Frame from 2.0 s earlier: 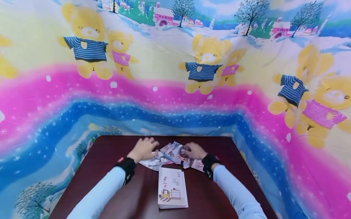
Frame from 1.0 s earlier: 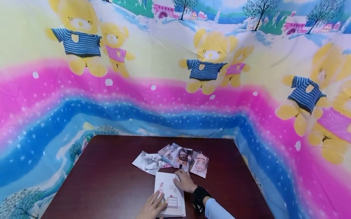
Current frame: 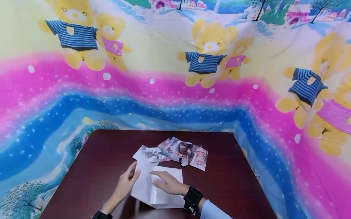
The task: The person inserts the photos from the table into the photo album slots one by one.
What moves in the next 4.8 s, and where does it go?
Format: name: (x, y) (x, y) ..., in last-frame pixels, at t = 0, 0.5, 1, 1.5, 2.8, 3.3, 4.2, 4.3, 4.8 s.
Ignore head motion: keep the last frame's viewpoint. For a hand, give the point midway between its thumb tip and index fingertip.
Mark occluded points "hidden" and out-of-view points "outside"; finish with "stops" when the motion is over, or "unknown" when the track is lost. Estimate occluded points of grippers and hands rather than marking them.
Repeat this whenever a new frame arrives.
gray photo with pink detail: (157, 155) (157, 155) (157, 155) (157, 155) (158, 154) (153, 154) (161, 162) (161, 164) (161, 169)
left hand: (138, 167) (133, 182) (135, 189) (138, 173) (145, 159) (142, 157) (150, 173) stops
right hand: (152, 177) (168, 187) (168, 187) (168, 188) (167, 188) (167, 188) (170, 167) (171, 169) (169, 172)

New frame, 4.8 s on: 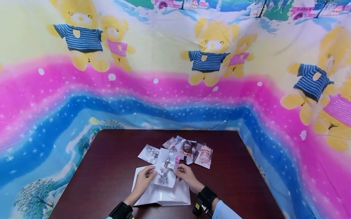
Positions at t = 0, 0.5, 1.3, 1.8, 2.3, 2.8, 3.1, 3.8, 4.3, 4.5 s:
gray photo with pink detail: (167, 167) (173, 149) (172, 151) (173, 153) (174, 153) (173, 153) (174, 153) (172, 153) (172, 156) (171, 157)
left hand: (156, 169) (171, 180) (173, 179) stops
right hand: (175, 170) (179, 154) (179, 156) (182, 156) (182, 158) (182, 157) (182, 158) (176, 155) (175, 158) (175, 153)

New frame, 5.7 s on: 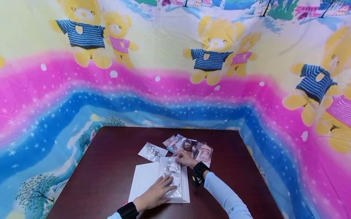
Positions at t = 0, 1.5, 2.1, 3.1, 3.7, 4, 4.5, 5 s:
gray photo of a figure: (152, 153) (152, 153) (152, 153) (152, 153) (155, 151) (151, 150) (157, 150) (168, 160)
left hand: (174, 194) (152, 162) (145, 175) (142, 154) (141, 152) (138, 150) (143, 147) (155, 149)
right hand: (174, 159) (155, 177) (180, 176) (185, 174) (185, 174) (184, 171) (174, 153) (175, 162)

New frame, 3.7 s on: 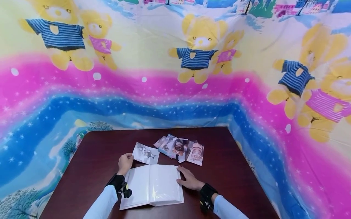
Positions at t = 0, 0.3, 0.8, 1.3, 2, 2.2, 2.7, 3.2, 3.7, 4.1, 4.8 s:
gray photo of a figure: (146, 154) (141, 153) (147, 153) (159, 162) (160, 167) (162, 164) (168, 156) (167, 149) (165, 148) (166, 152) (165, 155)
left hand: (132, 156) (128, 154) (132, 150) (146, 152) (152, 163) (152, 164) (159, 177) (166, 177) stops
right hand: (177, 174) (177, 172) (165, 154) (167, 164) (169, 161) (171, 157) (177, 150) (178, 147) (175, 146) (176, 146) (172, 156)

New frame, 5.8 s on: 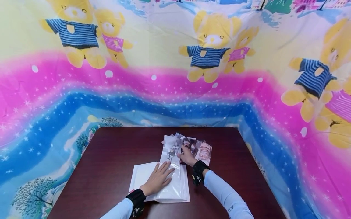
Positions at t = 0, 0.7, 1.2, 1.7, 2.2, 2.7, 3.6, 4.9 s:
gray photo of a figure: (172, 151) (172, 152) (171, 152) (168, 154) (168, 156) (168, 159) (168, 174) hidden
right hand: (178, 150) (178, 151) (179, 148) (176, 149) (175, 155) (174, 145) (170, 157) (160, 158)

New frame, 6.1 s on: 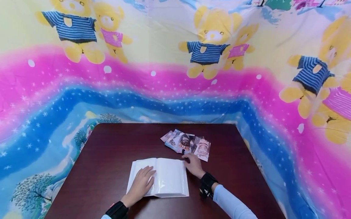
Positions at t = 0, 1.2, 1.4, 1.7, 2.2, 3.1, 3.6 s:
portrait photo with dark hat: (184, 142) (185, 142) (185, 142) (180, 143) (169, 148) (168, 160) (168, 166)
left hand: (154, 176) (162, 181) (162, 178) (167, 163) (171, 159) (158, 167) (155, 166)
right hand: (184, 160) (184, 156) (186, 157) (182, 155) (172, 162) (177, 157) (177, 155)

